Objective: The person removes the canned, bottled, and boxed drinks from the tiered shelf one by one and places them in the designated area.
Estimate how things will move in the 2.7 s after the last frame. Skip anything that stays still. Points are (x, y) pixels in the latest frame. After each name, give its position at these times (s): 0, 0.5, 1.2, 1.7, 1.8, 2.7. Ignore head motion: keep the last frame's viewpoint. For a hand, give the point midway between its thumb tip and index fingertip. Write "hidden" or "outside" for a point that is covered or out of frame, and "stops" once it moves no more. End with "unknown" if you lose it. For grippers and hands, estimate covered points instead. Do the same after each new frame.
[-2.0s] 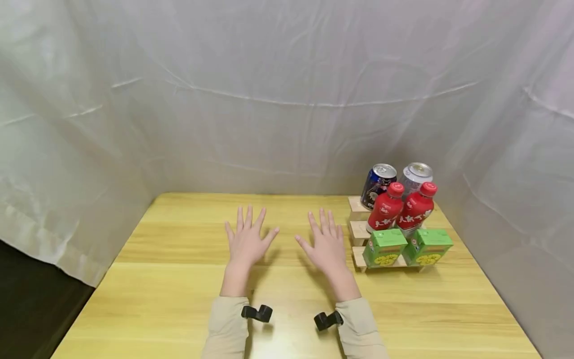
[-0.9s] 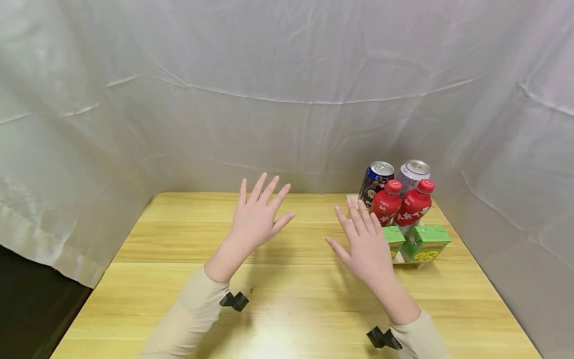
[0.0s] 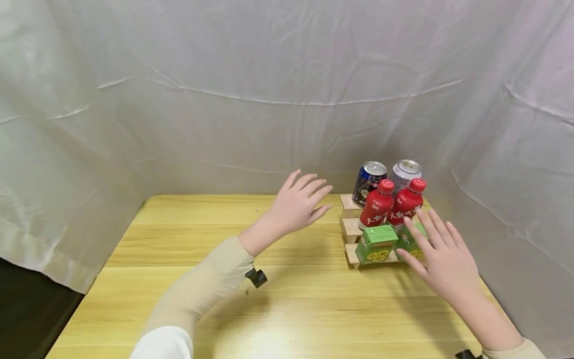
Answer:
left hand: (332, 196) (347, 192) (351, 181) stops
right hand: (405, 236) (438, 249) (426, 274) (420, 275) (420, 274) unknown

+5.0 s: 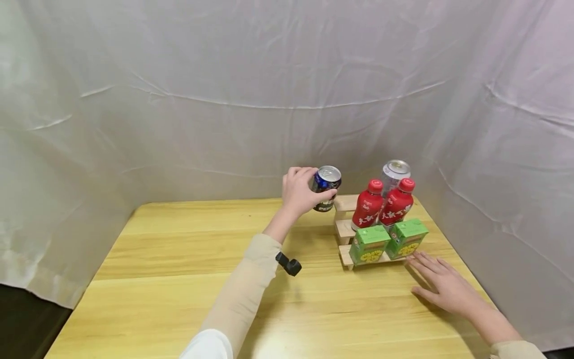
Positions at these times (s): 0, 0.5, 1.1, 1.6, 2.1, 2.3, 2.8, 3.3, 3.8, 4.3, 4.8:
dark blue drink can: (326, 188) (303, 190) (268, 192) (241, 197) (221, 207) (216, 211) (213, 218) stops
left hand: (328, 180) (305, 182) (270, 184) (242, 189) (221, 199) (216, 204) (213, 211) (213, 214) (213, 214) (210, 205) (227, 192)

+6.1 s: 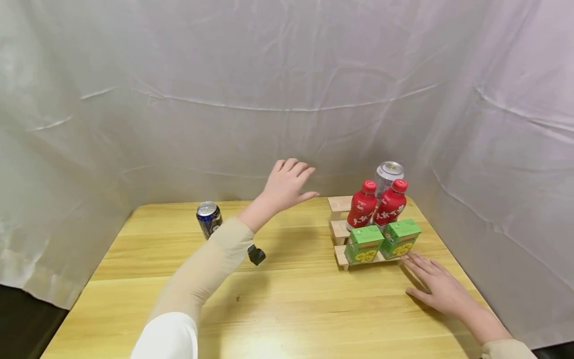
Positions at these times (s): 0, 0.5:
left hand: (317, 181) (344, 171)

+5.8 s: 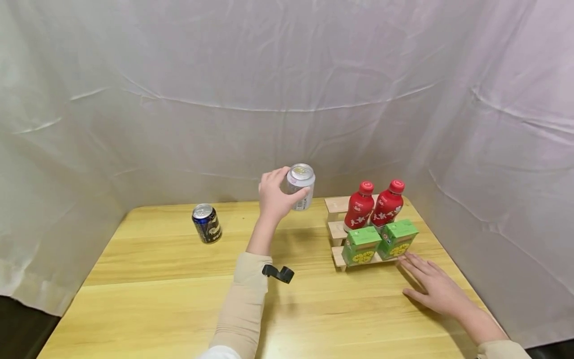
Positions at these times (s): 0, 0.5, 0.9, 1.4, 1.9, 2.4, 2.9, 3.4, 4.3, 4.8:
silver drink can: (300, 186) (282, 197) (272, 209) (263, 216) (258, 222) stops
left hand: (302, 180) (285, 192) (276, 203) (265, 210) (259, 215) (258, 216) (257, 214) (265, 201) (324, 192) (351, 205)

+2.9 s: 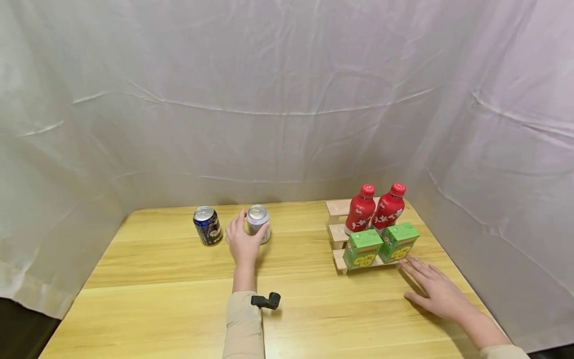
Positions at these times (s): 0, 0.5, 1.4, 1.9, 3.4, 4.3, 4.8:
red drink bottle: (361, 210) (361, 210) (361, 210) (361, 210) (357, 210) (327, 208) (300, 210)
left hand: (258, 216) (266, 203) (325, 195) (352, 207) (361, 208) (330, 205) (303, 208)

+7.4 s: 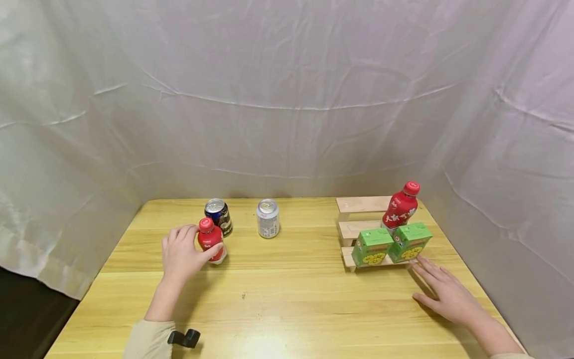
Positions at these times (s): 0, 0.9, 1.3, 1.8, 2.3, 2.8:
left hand: (212, 237) (210, 237) (209, 236) (206, 230) (217, 219) (253, 213)

